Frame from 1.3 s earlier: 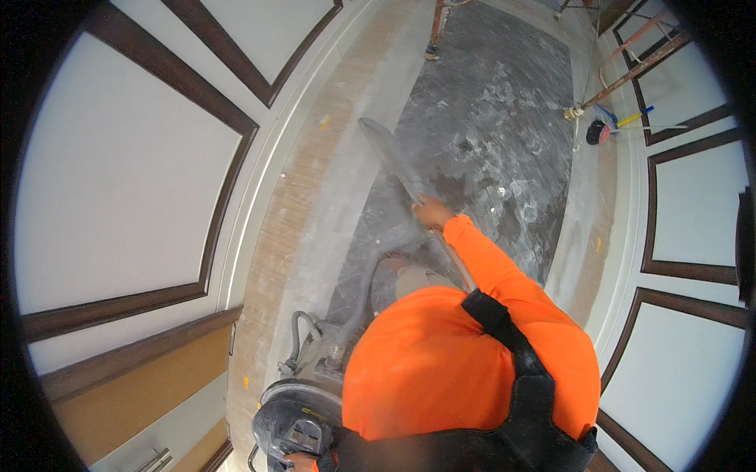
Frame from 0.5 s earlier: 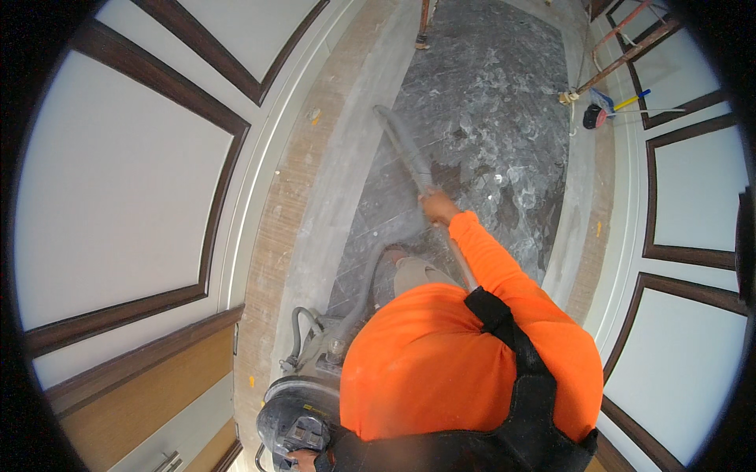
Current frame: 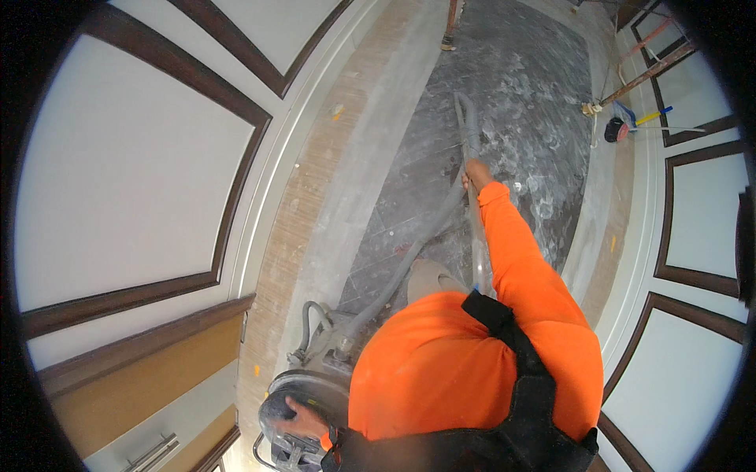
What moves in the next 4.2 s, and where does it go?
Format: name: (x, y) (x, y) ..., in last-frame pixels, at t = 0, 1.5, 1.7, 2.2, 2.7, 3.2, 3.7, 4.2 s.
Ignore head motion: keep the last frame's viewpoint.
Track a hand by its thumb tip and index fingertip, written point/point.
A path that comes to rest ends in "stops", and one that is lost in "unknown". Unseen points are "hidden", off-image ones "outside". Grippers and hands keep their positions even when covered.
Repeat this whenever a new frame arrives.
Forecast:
grey vacuum hose on a wooden stick: (471, 179) (440, 276) (446, 276) (446, 270) (445, 274) (440, 280) stops
canister vacuum cleaner: (305, 411) (306, 466) stops
left hand: (286, 400)/(271, 417) (349, 378)/(345, 352) (358, 376)/(355, 355) (362, 370)/(354, 345) (366, 371)/(357, 345) (353, 377)/(339, 348) (351, 378)/(331, 345) (361, 381)/(328, 343)
right hand: (467, 162)/(463, 166) (448, 239)/(439, 244) (458, 237)/(455, 236) (456, 227)/(453, 227) (461, 234)/(458, 233) (454, 239)/(453, 238) stops

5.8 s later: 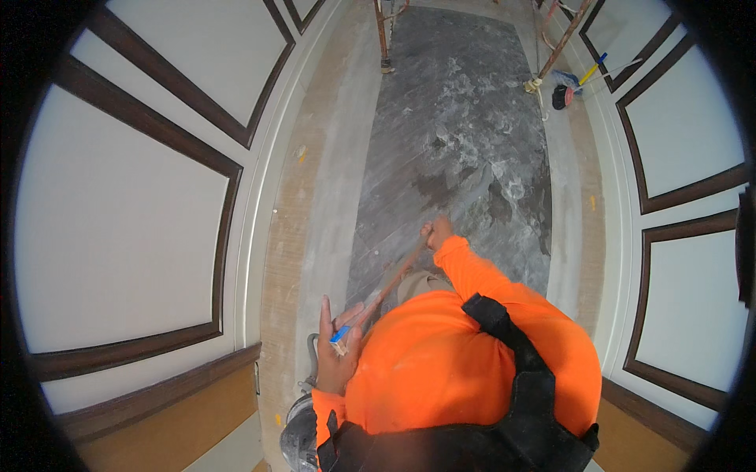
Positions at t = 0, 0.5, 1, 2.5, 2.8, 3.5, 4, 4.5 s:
grey vacuum hose on a wooden stick: (421, 245) (406, 259) (388, 282) (395, 290) (393, 298) (393, 292) (413, 284) (411, 279)
left hand: (357, 330)/(323, 301) (326, 346)/(286, 322) (277, 382)/(237, 355) (302, 386)/(265, 364) (297, 398)/(262, 377) (305, 387)/(270, 369) (347, 376)/(319, 358) (337, 379)/(308, 358)
right hand: (439, 217)/(432, 220) (417, 235)/(414, 238) (393, 260)/(388, 260) (400, 264)/(395, 265) (398, 273)/(394, 273) (395, 264)/(392, 265) (419, 255)/(413, 254) (410, 254)/(409, 255)

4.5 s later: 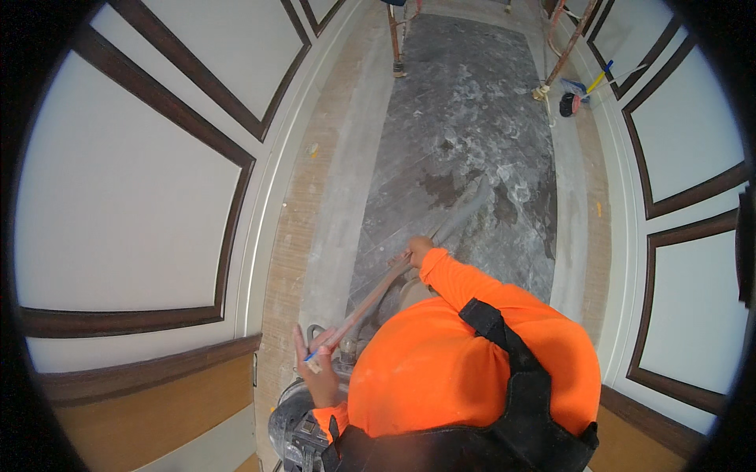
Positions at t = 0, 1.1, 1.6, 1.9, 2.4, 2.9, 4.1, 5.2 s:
grey vacuum hose on a wooden stick: (403, 263) (330, 343) (347, 333) (331, 339) (353, 278) (361, 246) (369, 238) (365, 211)
left hand: (323, 346)/(296, 328) outside/(286, 460) (316, 470)/(307, 441) outside/(299, 467) (331, 418)/(336, 387) (338, 371)/(308, 350) (330, 361)/(310, 343) (309, 303)/(304, 278)
right hand: (405, 247)/(404, 248) (330, 314)/(327, 313) (351, 300)/(349, 296) (331, 317)/(331, 317) (349, 256)/(349, 260) (355, 232)/(356, 236) (362, 228)/(363, 233) (362, 201)/(358, 207)

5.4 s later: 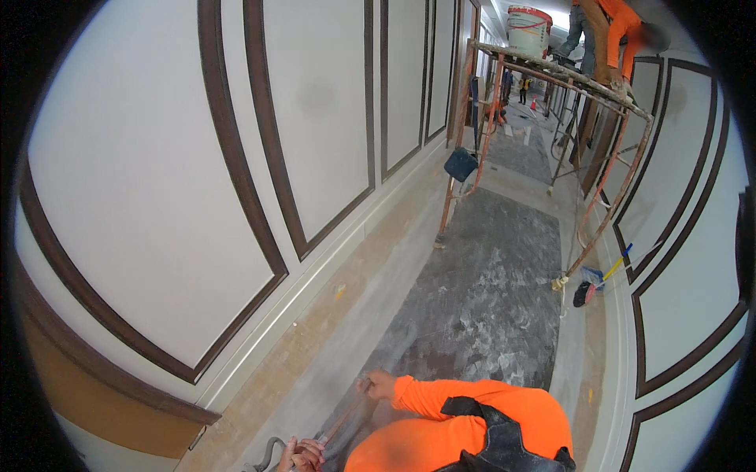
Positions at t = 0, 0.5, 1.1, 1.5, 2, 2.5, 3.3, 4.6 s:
grey vacuum hose on a wooden stick: (363, 391) (331, 402) (345, 359) (349, 348) (322, 375) (334, 358) (351, 315) (349, 338)
left hand: (290, 440)/(305, 438) (264, 455)/(277, 451) (290, 407)/(295, 401) (288, 397)/(287, 393) (267, 449)/(260, 441) (305, 417)/(299, 411) (347, 392)/(324, 379) (324, 375)/(304, 368)
right hand: (364, 374)/(361, 376) (336, 385)/(335, 387) (353, 350)/(352, 352) (355, 344)/(354, 347) (320, 373)/(319, 373) (337, 350)/(339, 351) (352, 309)/(352, 312) (347, 319)/(347, 321)

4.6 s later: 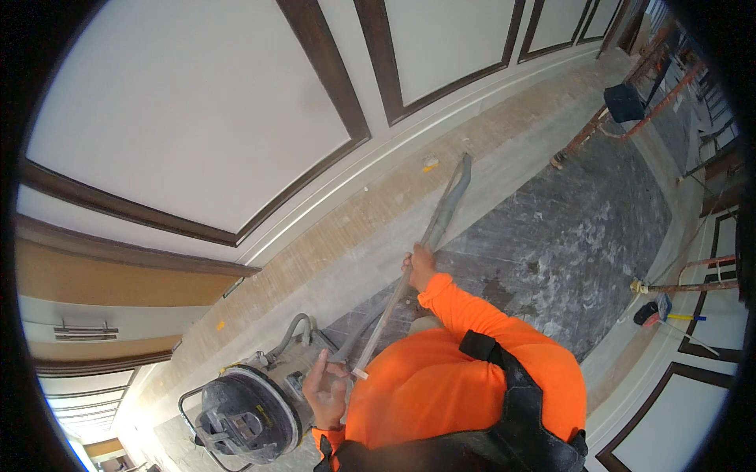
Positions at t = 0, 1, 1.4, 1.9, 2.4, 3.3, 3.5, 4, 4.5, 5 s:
grey vacuum hose on a wooden stick: (410, 267) (431, 251) (448, 269) (455, 283) (476, 294) (475, 297) (467, 287) (454, 263) (443, 232) (434, 219)
canister vacuum cleaner: (252, 409) (252, 409) (237, 420) (255, 409) (254, 405) (255, 405) (256, 408) (257, 403) stops
left hand: (342, 378)/(325, 351) (276, 381)/(266, 371) (213, 446)/(211, 445) (218, 427)/(216, 438) (215, 424)/(215, 432) (219, 424)/(227, 434) (220, 428)/(226, 439) (227, 429)/(232, 438) stops
right hand: (417, 242)/(416, 243) (433, 222)/(429, 226) (443, 242)/(439, 246) (457, 266)/(454, 266) (473, 273)/(471, 274) (467, 278)/(465, 278) (463, 266)/(459, 266) (445, 239)/(447, 239) (436, 200)/(433, 203) (434, 192)/(431, 193)

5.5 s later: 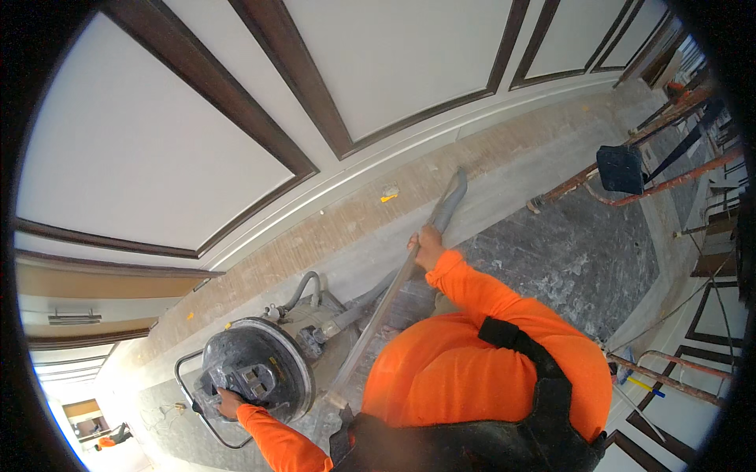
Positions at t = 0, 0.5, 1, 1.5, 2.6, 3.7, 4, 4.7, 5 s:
grey vacuum hose on a wooden stick: (419, 248) (447, 232) (409, 253) (404, 250) (414, 245) (411, 252) (413, 255) (422, 251) (408, 261)
left hand: (220, 386)/(220, 404) (220, 387)/(219, 405) (220, 386)/(219, 404) (220, 381)/(218, 402) (221, 382)/(220, 402) (220, 380)/(218, 401) (222, 379)/(219, 400) (219, 385)/(216, 406) (225, 368)/(222, 388)
right hand: (424, 227)/(424, 226) (446, 208)/(446, 209) (405, 239)/(407, 241) (403, 232)/(400, 234) (408, 230)/(410, 234) (408, 243)/(409, 244) (406, 239)/(404, 244) (414, 252)/(416, 251) (412, 247)/(413, 248)

